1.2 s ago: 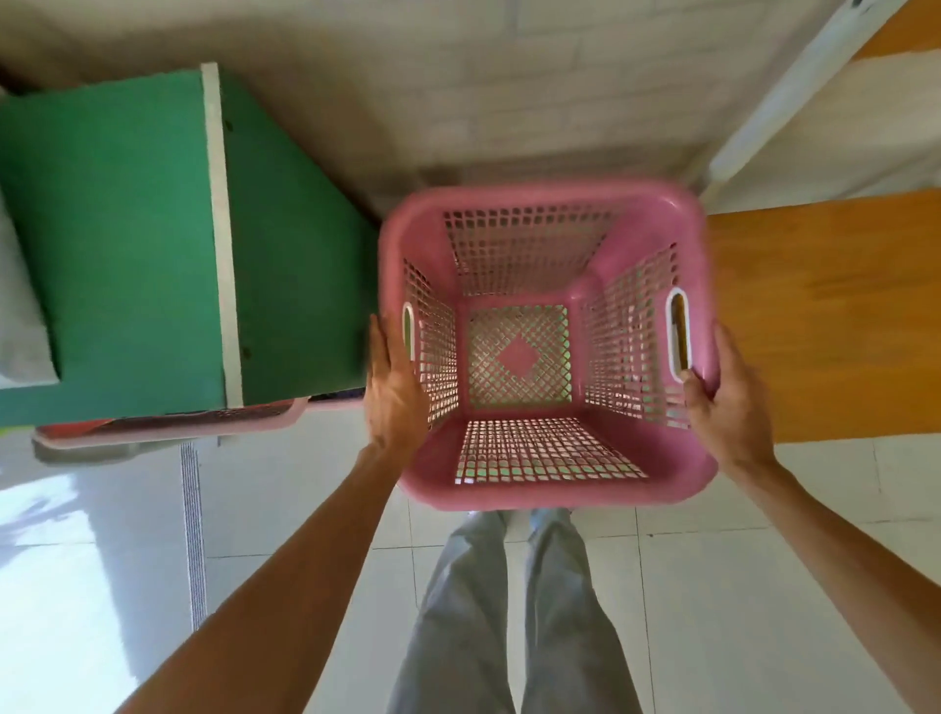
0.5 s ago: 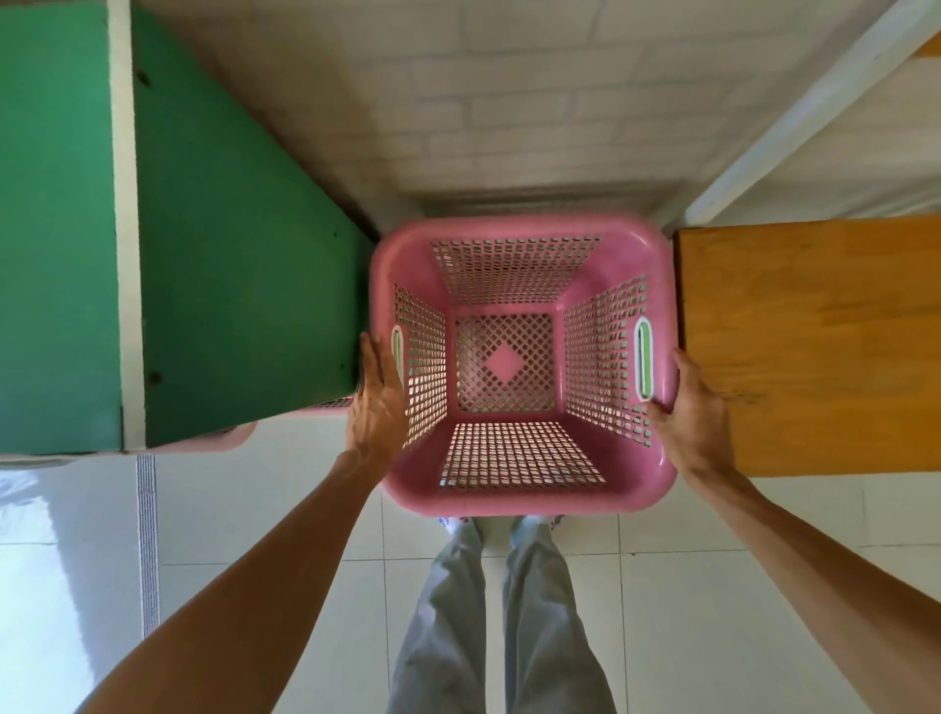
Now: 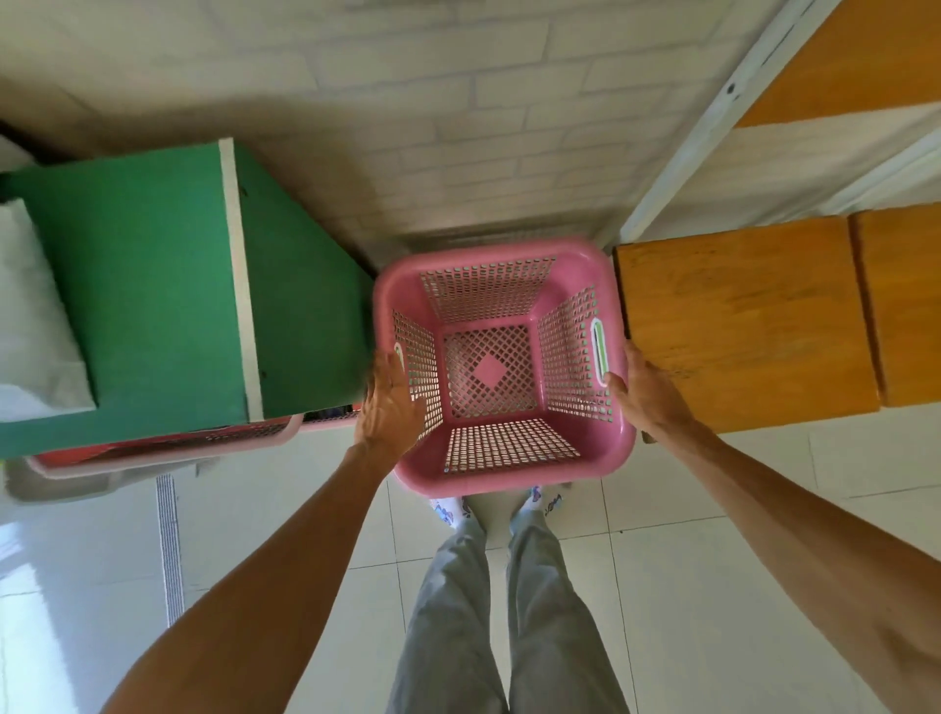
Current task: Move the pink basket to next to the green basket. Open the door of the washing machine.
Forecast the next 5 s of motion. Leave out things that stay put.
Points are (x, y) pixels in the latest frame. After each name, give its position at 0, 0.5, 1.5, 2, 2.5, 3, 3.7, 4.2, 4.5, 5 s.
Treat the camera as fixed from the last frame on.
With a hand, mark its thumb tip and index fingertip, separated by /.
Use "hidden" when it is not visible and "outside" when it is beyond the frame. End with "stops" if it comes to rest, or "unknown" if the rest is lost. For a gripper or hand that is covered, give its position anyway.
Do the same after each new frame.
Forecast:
pink plastic laundry basket: (503, 367) (517, 353) (517, 353) hidden hidden hidden hidden hidden hidden hidden
left hand: (424, 399)/(393, 350) (544, 378)/(483, 261) unknown
right hand: (606, 375)/(620, 340) (820, 335)/(822, 323) unknown

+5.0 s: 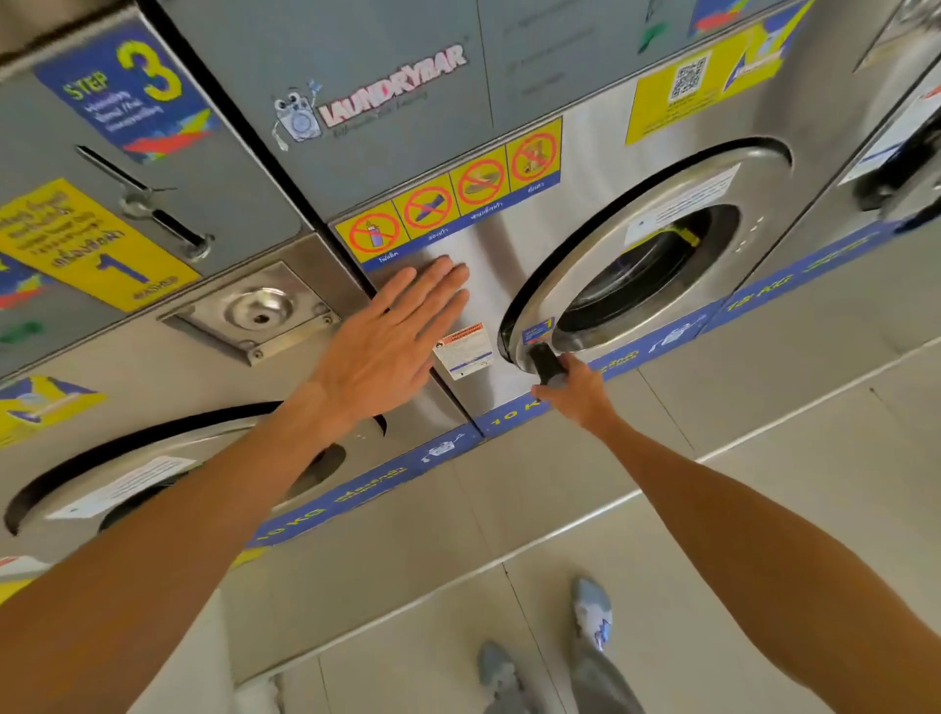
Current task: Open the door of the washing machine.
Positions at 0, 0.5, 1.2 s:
round steel washing machine door: (647, 265) (659, 270) (771, 332)
left hand: (432, 346)/(459, 281) (434, 333)/(466, 284) (445, 365)/(469, 286)
right hand: (535, 392)/(551, 374) (561, 421)/(559, 407) (802, 517)/(789, 505)

